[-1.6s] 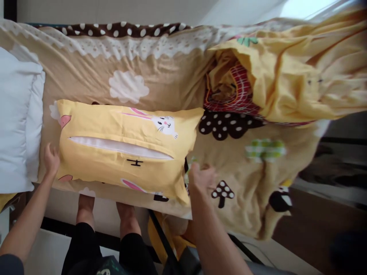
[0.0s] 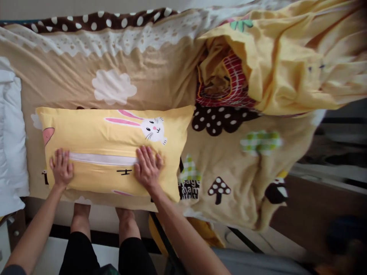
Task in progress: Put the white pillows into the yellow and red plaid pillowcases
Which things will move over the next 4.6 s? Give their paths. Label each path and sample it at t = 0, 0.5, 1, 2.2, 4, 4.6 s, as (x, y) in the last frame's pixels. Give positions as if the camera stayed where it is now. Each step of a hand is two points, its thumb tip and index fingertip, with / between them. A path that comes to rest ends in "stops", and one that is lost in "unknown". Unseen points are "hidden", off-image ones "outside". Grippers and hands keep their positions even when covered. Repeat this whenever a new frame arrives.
pillow in yellow cartoon-print pillowcase: (114, 151) (113, 156) (114, 152) (112, 152) (111, 143) (103, 146)
left hand: (73, 164)/(68, 152) (56, 180)/(52, 171) (49, 161)/(57, 164) (44, 169)/(40, 161) (18, 175)/(23, 169) (98, 152)/(97, 139)
right hand: (136, 164)/(139, 151) (165, 179)/(167, 168) (172, 176)/(163, 178) (185, 188)/(179, 179) (199, 171)/(193, 169) (106, 157)/(104, 144)

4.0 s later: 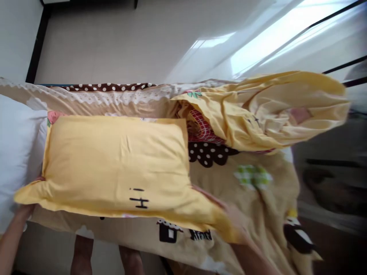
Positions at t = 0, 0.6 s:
pillow in yellow cartoon-print pillowcase: (118, 167) (110, 169)
left hand: (40, 183)/(42, 180) (106, 172)/(106, 161)
right hand: (195, 196)/(192, 196) (113, 177)/(112, 165)

